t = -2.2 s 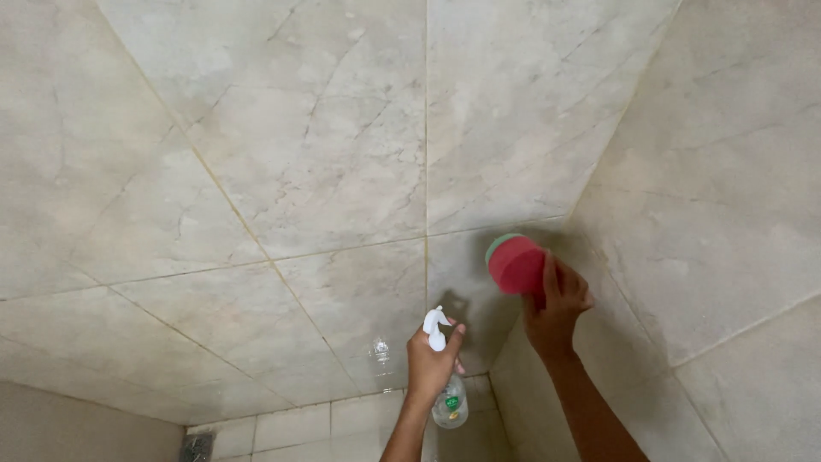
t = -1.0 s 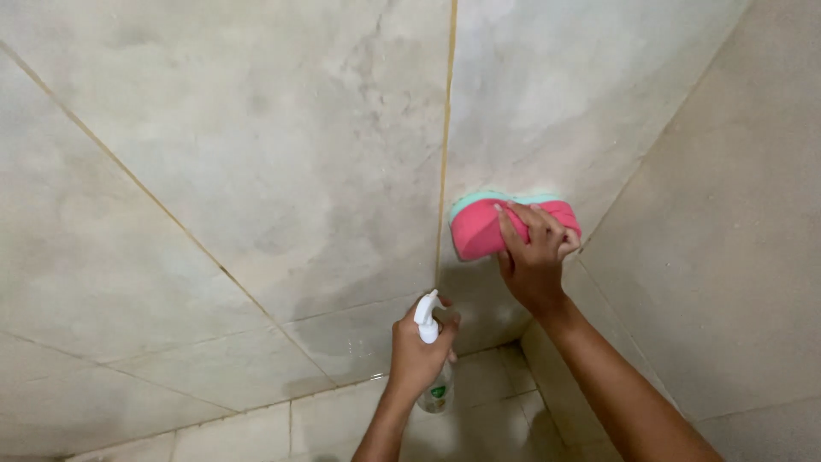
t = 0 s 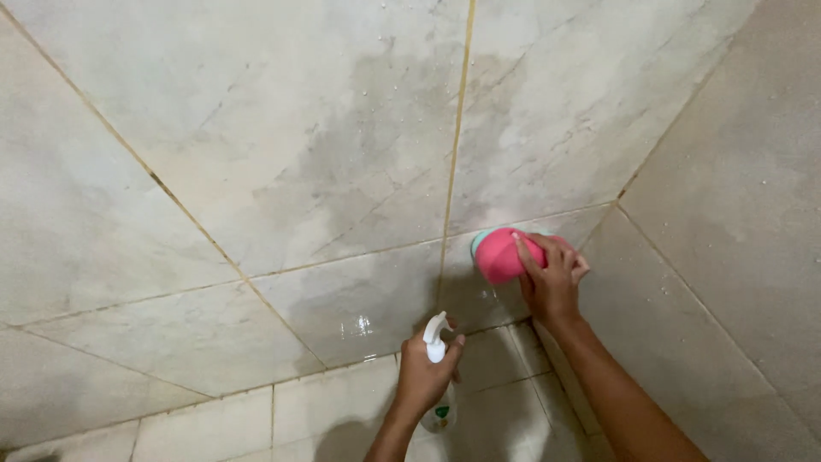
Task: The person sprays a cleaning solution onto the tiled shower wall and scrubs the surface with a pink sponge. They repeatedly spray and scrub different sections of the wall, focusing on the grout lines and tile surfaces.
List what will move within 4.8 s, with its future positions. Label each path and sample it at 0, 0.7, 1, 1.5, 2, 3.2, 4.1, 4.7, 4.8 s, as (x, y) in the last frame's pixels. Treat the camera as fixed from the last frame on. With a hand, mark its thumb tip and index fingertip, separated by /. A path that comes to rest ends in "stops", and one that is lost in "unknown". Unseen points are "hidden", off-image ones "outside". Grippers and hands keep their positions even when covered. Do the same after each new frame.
pink and teal sponge: (520, 255) (541, 202) (516, 261) (525, 211) (514, 223) (523, 221) (515, 259) (530, 217) (524, 240)
clear spray bottle with white trigger: (437, 375) (445, 377) (452, 367) (458, 369) (482, 365) (504, 350) (471, 363) stops
left hand: (462, 339)/(456, 327) (476, 339)/(465, 351) (479, 332)/(470, 324) (482, 335)/(475, 324) (495, 329)/(491, 319) (517, 311)/(507, 305) (491, 334)/(486, 323) (502, 324)/(491, 330) (501, 328)/(490, 332)
right hand: (523, 271)/(514, 239) (538, 227)/(557, 187) (509, 277)/(502, 249) (530, 233)/(527, 196) (511, 242)/(507, 218) (525, 239)/(519, 220) (525, 271)/(503, 243) (534, 237)/(535, 198) (524, 263)/(521, 226)

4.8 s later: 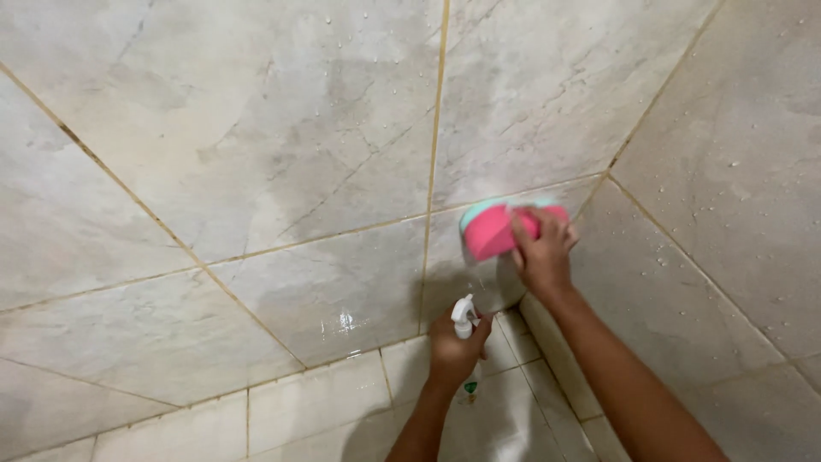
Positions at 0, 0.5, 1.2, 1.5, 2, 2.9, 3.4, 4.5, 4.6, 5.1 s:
pink and teal sponge: (511, 226) (522, 235) (527, 230) (519, 257) (529, 168) (480, 263) (463, 188) (445, 194) (447, 215) (452, 274)
clear spray bottle with white trigger: (466, 350) (465, 352) (468, 345) (458, 344) (444, 345) (412, 341) (410, 347) (397, 357) (392, 350) (385, 347)
left hand: (492, 317)/(481, 322) (490, 320)/(481, 319) (491, 310)/(482, 306) (482, 310)/(474, 303) (459, 309)/(451, 300) (418, 300)/(411, 293) (419, 302)/(410, 309) (405, 319)/(404, 316) (396, 313)/(393, 304) (386, 311)/(383, 300)
right hand: (512, 250)/(507, 211) (533, 244)/(514, 218) (531, 246)/(525, 211) (529, 267)/(507, 241) (532, 191)/(545, 143) (483, 271)/(454, 256) (468, 212)/(461, 171) (451, 217)/(437, 184) (444, 237)/(426, 213) (453, 288)/(420, 278)

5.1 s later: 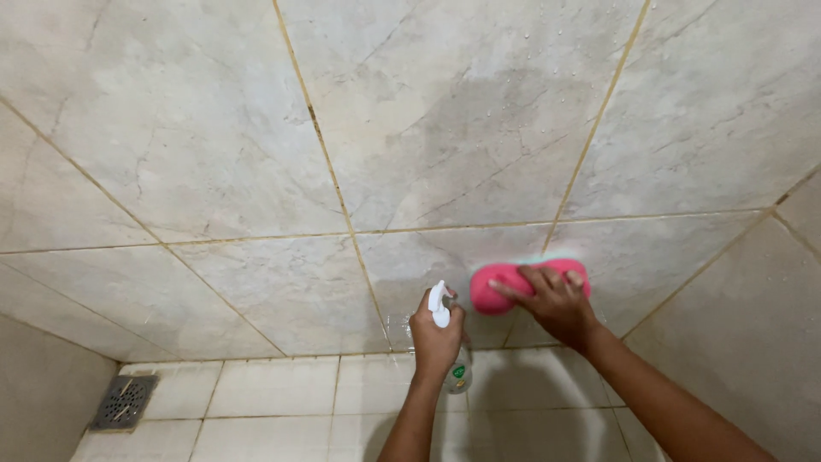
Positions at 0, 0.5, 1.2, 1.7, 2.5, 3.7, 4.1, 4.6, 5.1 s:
pink and teal sponge: (527, 282) (525, 195) (498, 249) (466, 222) (437, 207) (537, 170) (539, 215) (530, 277) (570, 179)
clear spray bottle with white trigger: (450, 340) (447, 339) (433, 338) (416, 340) (401, 341) (448, 342) (467, 344) (457, 340) (467, 351)
left hand: (457, 306)/(455, 295) (460, 298)/(454, 304) (431, 304)/(425, 293) (414, 298)/(410, 296) (403, 294)/(400, 307) (459, 304)/(455, 299) (482, 307)/(478, 307) (465, 306)/(462, 295) (487, 315)/(481, 325)
right hand: (526, 297)/(495, 281) (522, 223)/(511, 190) (496, 266)/(474, 239) (461, 238)/(442, 214) (441, 223)/(413, 196) (541, 203)/(525, 158) (536, 242)/(526, 209) (525, 287)/(497, 271) (570, 207)/(564, 165)

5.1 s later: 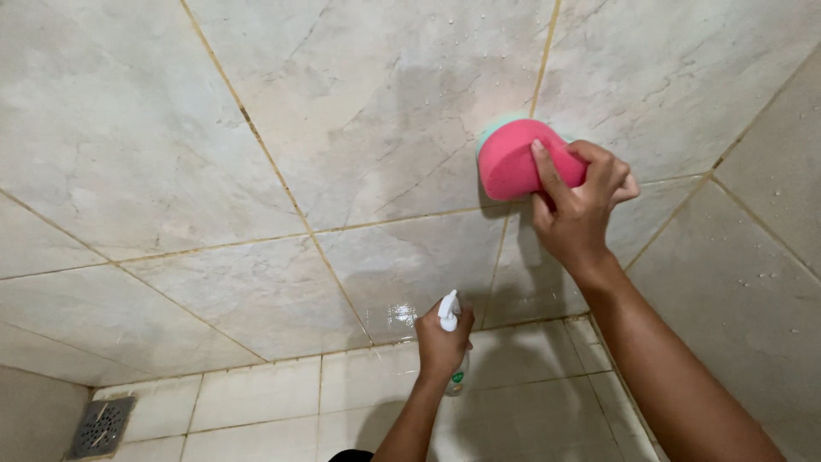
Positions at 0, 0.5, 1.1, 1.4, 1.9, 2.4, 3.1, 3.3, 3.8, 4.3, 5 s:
pink and teal sponge: (539, 162) (521, 277) (522, 183) (494, 196) (479, 295) (438, 219) (422, 234) (422, 270) (494, 277) (552, 172) (521, 263)
clear spray bottle with white trigger: (453, 345) (448, 341) (447, 337) (433, 338) (414, 342) (409, 347) (390, 344) (372, 344) (398, 335) (453, 341) (442, 329)
left hand: (471, 306)/(466, 317) (459, 305)/(455, 295) (454, 300)/(450, 292) (439, 296)/(434, 300) (408, 310)/(403, 298) (405, 310)/(402, 306) (383, 307)/(374, 302) (361, 312)/(353, 303) (397, 298)/(393, 290) (467, 303)/(466, 296) (451, 291)/(448, 285)
right hand: (543, 190)/(530, 148) (518, 292)/(489, 277) (525, 202)/(511, 169) (488, 218)/(475, 188) (475, 315)/(445, 301) (441, 228)/(414, 207) (422, 245)/(392, 229) (421, 282)/(388, 271) (492, 283)/(463, 269) (560, 200)/(552, 150) (521, 279)/(488, 265)

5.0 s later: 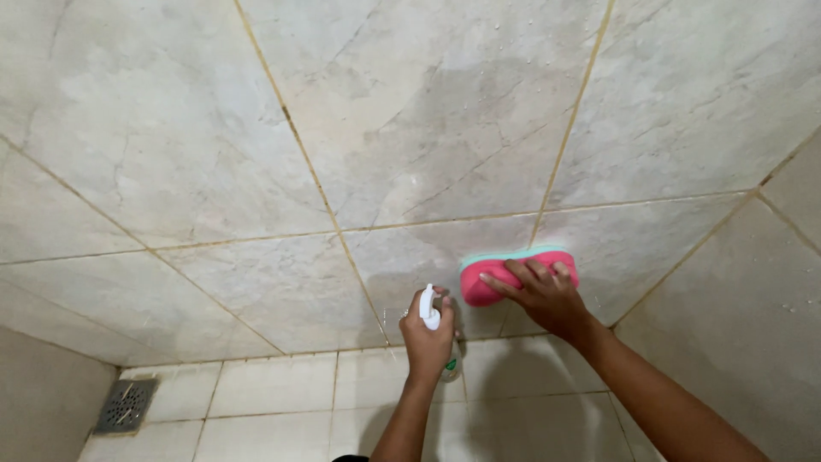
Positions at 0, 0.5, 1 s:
pink and teal sponge: (518, 273) (580, 170) (542, 289)
clear spray bottle with white trigger: (439, 336) (471, 336) (466, 336)
left hand: (449, 298)/(446, 292) (490, 303)/(487, 297) (483, 309)/(482, 290)
right hand: (518, 289)/(485, 274) (585, 204)/(578, 158) (539, 301)/(510, 284)

